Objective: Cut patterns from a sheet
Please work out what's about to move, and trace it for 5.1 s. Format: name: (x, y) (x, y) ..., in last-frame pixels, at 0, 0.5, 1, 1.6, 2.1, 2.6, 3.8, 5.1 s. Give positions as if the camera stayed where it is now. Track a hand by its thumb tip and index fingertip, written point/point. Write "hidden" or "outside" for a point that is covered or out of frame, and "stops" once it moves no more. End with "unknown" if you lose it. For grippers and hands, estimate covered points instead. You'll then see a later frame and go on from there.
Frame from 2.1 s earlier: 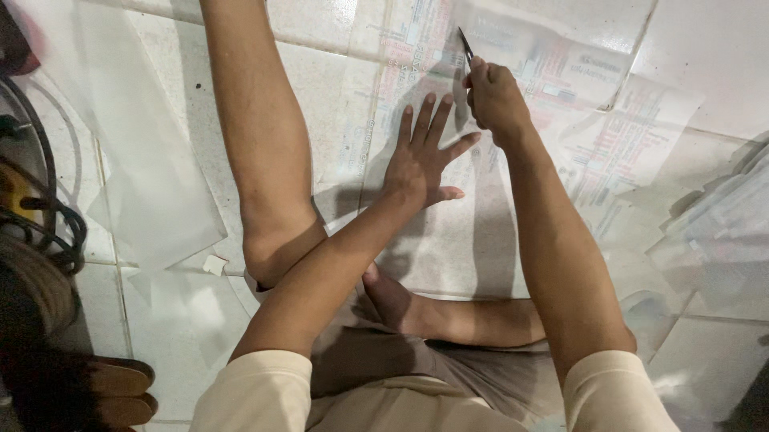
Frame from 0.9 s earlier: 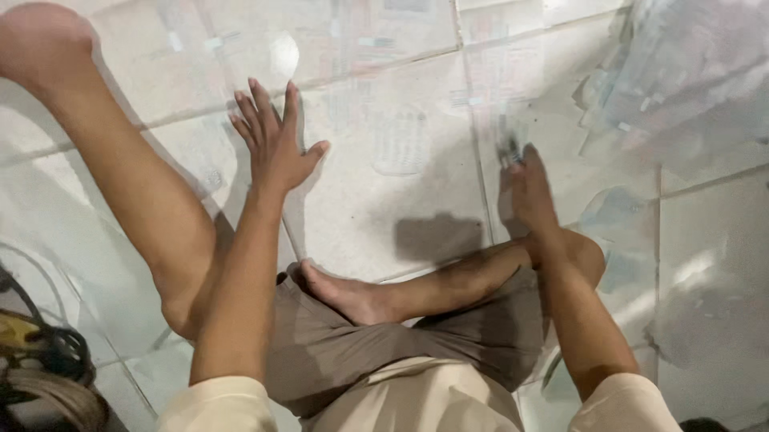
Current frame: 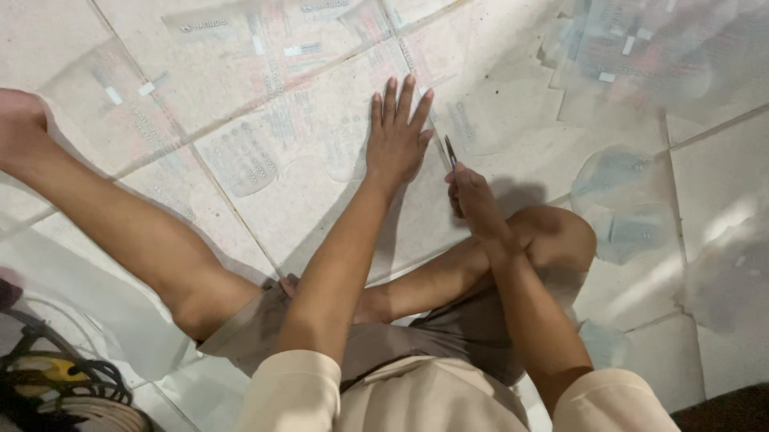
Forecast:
blue-handled thread snips: (453, 158) (453, 151) (447, 128) (446, 111) (452, 98) (479, 95) (645, 194) outside
translucent printed pattern cutout: hidden hidden hidden (461, 83) (461, 83) (477, 63) (630, 159) (761, 282)
left hand: (430, 130)/(430, 91) (431, 131)/(429, 91) (435, 130)/(431, 90) (445, 126)/(430, 91) (445, 131)/(429, 91) (446, 140)/(439, 99) (398, 261)/(384, 223) (383, 270)/(370, 232)
right hand: (459, 163)/(450, 181) (459, 159)/(450, 178) (453, 139)/(442, 157) (451, 119)/(433, 142) (458, 97)/(442, 112) (488, 94)/(470, 111) (625, 191)/(628, 206) (759, 316)/(763, 325)

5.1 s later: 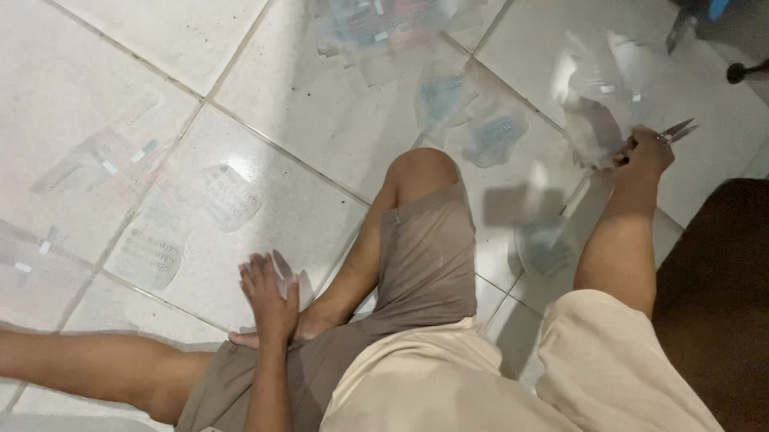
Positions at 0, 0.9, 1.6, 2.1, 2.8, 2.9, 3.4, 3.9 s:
blue-handled thread snips: (673, 133) (276, 210) (276, 237) (283, 222) (279, 221) (277, 221) (269, 207) (236, 211)
large translucent printed sheet: (138, 174) (145, 193) (184, 197) (184, 200) (179, 204) stops
left hand: (291, 279)/(266, 255) (258, 230)/(224, 212) (237, 220)/(212, 205) (252, 219)/(214, 204) stops
right hand: (631, 134)/(633, 140) (282, 214)/(286, 217) (278, 233)/(275, 253) (289, 221)/(293, 239) (285, 222)/(293, 240) (284, 222)/(292, 241) (276, 208)/(290, 225) (244, 214)/(246, 233)

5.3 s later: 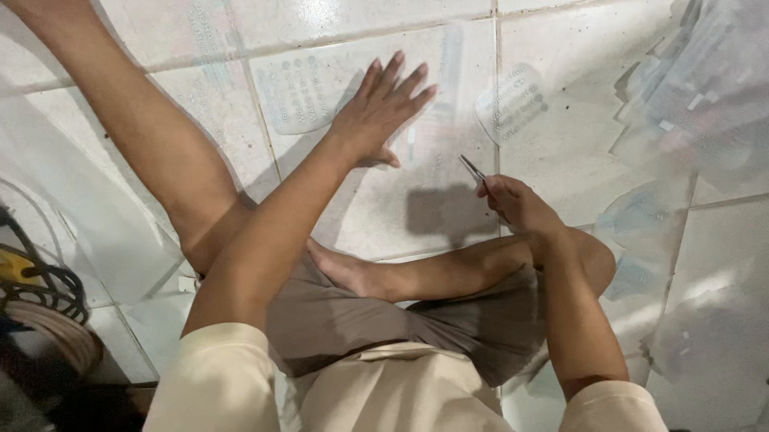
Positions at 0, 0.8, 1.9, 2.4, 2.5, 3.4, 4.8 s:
blue-handled thread snips: (476, 172) (454, 170) (438, 160) (432, 151) (428, 150) (422, 152) (571, 145)
large translucent printed sheet: (390, 90) (389, 85) (397, 81) (406, 77) (404, 76) (403, 71) (410, 88)
left hand: (396, 168)/(435, 86) (423, 183)/(454, 112) (418, 184)/(457, 116) (408, 187)/(458, 116) (408, 187)/(459, 116) (416, 148)/(441, 104) (398, 193)/(393, 171)
right hand: (487, 176)/(480, 199) (465, 174)/(467, 196) (450, 161)/(458, 181) (445, 152)/(462, 156) (448, 148)/(466, 156) (437, 149)/(452, 148) (554, 147)/(546, 157)

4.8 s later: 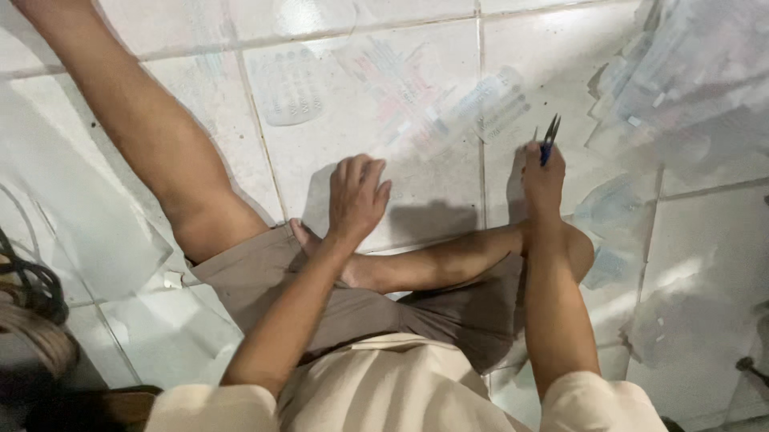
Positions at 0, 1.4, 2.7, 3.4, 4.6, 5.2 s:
blue-handled thread snips: (549, 142) (623, 372) (531, 135) (752, 285) (533, 202) (419, 189)
large translucent printed sheet: (396, 90) (396, 90) (404, 92) (678, 222) hidden hidden
translucent printed sheet section: (204, 48) (204, 48) (204, 48) (204, 48) (365, 115) (355, 116)
rounded printed pattern cutout: (502, 102) (585, 377) hidden hidden hidden hidden
narrow plastic strip with logo: (463, 110) (454, 244) hidden hidden hidden hidden
left hand: (389, 185)/(384, 164) (493, 290)/(486, 284) (397, 242)/(397, 226) (343, 155)/(317, 113) (344, 158)/(324, 117) (378, 154)/(369, 110)
right hand: (533, 144)/(527, 154) (620, 362)/(605, 365) (518, 139)/(524, 131) (722, 274)/(725, 275) (537, 212)/(533, 192) (426, 184)/(411, 203)

